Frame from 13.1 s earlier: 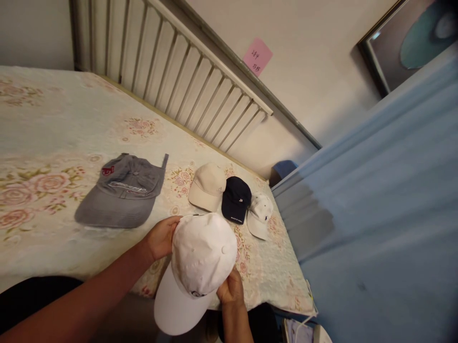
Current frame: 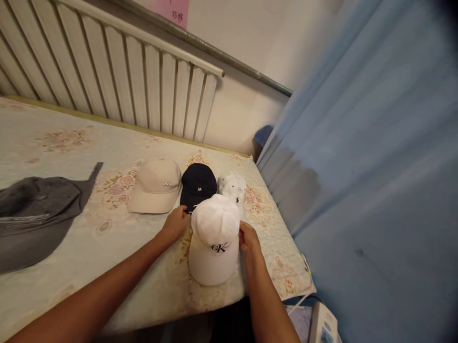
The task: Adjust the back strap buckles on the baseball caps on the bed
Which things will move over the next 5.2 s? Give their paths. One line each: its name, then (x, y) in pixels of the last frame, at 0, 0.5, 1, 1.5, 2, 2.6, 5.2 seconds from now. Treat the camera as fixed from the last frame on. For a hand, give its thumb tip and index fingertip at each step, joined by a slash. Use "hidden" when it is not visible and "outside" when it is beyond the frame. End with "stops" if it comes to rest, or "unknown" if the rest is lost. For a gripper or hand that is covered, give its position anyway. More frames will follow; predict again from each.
gray baseball cap: (36, 217) (36, 217) (36, 217) (36, 217) (36, 221) (62, 250) (98, 286)
left hand: (188, 215)/(187, 208) (187, 257)/(190, 253) (186, 263)/(191, 256) (145, 277)/(144, 273) outside outside (63, 264)/(69, 245)
right hand: (237, 222)/(236, 224) (242, 254)/(240, 248) (240, 255)/(238, 249) (249, 269)/(248, 262) (243, 295)/(243, 286) (152, 322)/(149, 323) outside

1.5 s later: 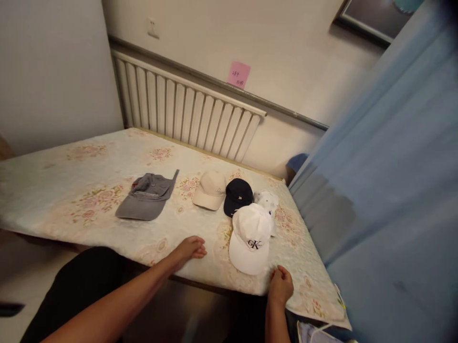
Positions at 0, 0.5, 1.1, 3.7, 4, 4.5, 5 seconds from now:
gray baseball cap: (147, 196) (149, 197) (161, 216) (176, 243) (189, 247) stops
left hand: (205, 244)/(204, 243) (136, 218)/(138, 214) (147, 233)/(148, 222) (176, 217)/(178, 209) (171, 233)/(176, 226) (159, 232)/(153, 235) (160, 235)/(157, 234)
right hand: (278, 271)/(277, 266) (273, 285)/(272, 280) (212, 270)/(209, 271) (191, 270)/(189, 273) (198, 269)/(199, 274) (206, 263)/(206, 269) (209, 263)/(209, 269)

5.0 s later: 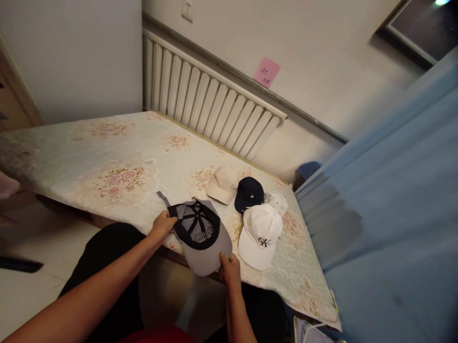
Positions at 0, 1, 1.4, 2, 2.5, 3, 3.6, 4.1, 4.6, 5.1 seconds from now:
gray baseball cap: (201, 235) (202, 236) (195, 238) (188, 240) (185, 243) (188, 229) (208, 225) (202, 245) (201, 247) (196, 250)
left hand: (179, 220)/(177, 218) (192, 225)/(196, 220) (203, 229)/(206, 221) (196, 210)/(197, 211) (196, 199)/(196, 203) (205, 194)/(206, 191) (205, 212)/(207, 213) (205, 235)/(200, 237) (204, 236)/(201, 238) (208, 234)/(205, 240)
right hand: (222, 252)/(220, 257) (221, 252)/(219, 257) (217, 254)/(215, 261) (205, 267)/(205, 250) (198, 275)/(199, 253) (171, 299)/(183, 260) (213, 255)/(209, 253) (230, 250)/(231, 238) (228, 249)/(227, 248) (218, 237)/(214, 243)

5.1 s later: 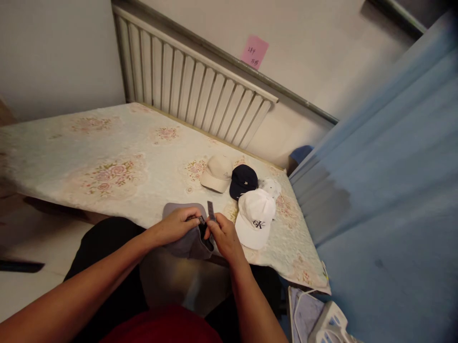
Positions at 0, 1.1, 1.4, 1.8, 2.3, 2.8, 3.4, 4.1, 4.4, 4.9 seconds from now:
gray baseball cap: (189, 235) (188, 234) (190, 234) (188, 233) (191, 225) (202, 209) (201, 220) (200, 222) stops
left hand: (200, 220)/(198, 225) (199, 225)/(203, 221) (199, 223)/(201, 218) (191, 222)/(193, 218) (187, 201)/(187, 194) (197, 162)/(196, 156) (199, 208)/(203, 204) (198, 213)/(201, 209) stops
right hand: (209, 221)/(206, 227) (205, 222)/(205, 228) (212, 218)/(206, 222) (209, 217)/(204, 218) (233, 201)/(229, 205) (259, 163)/(254, 168) (213, 210)/(213, 210) (207, 214)/(208, 217) stops

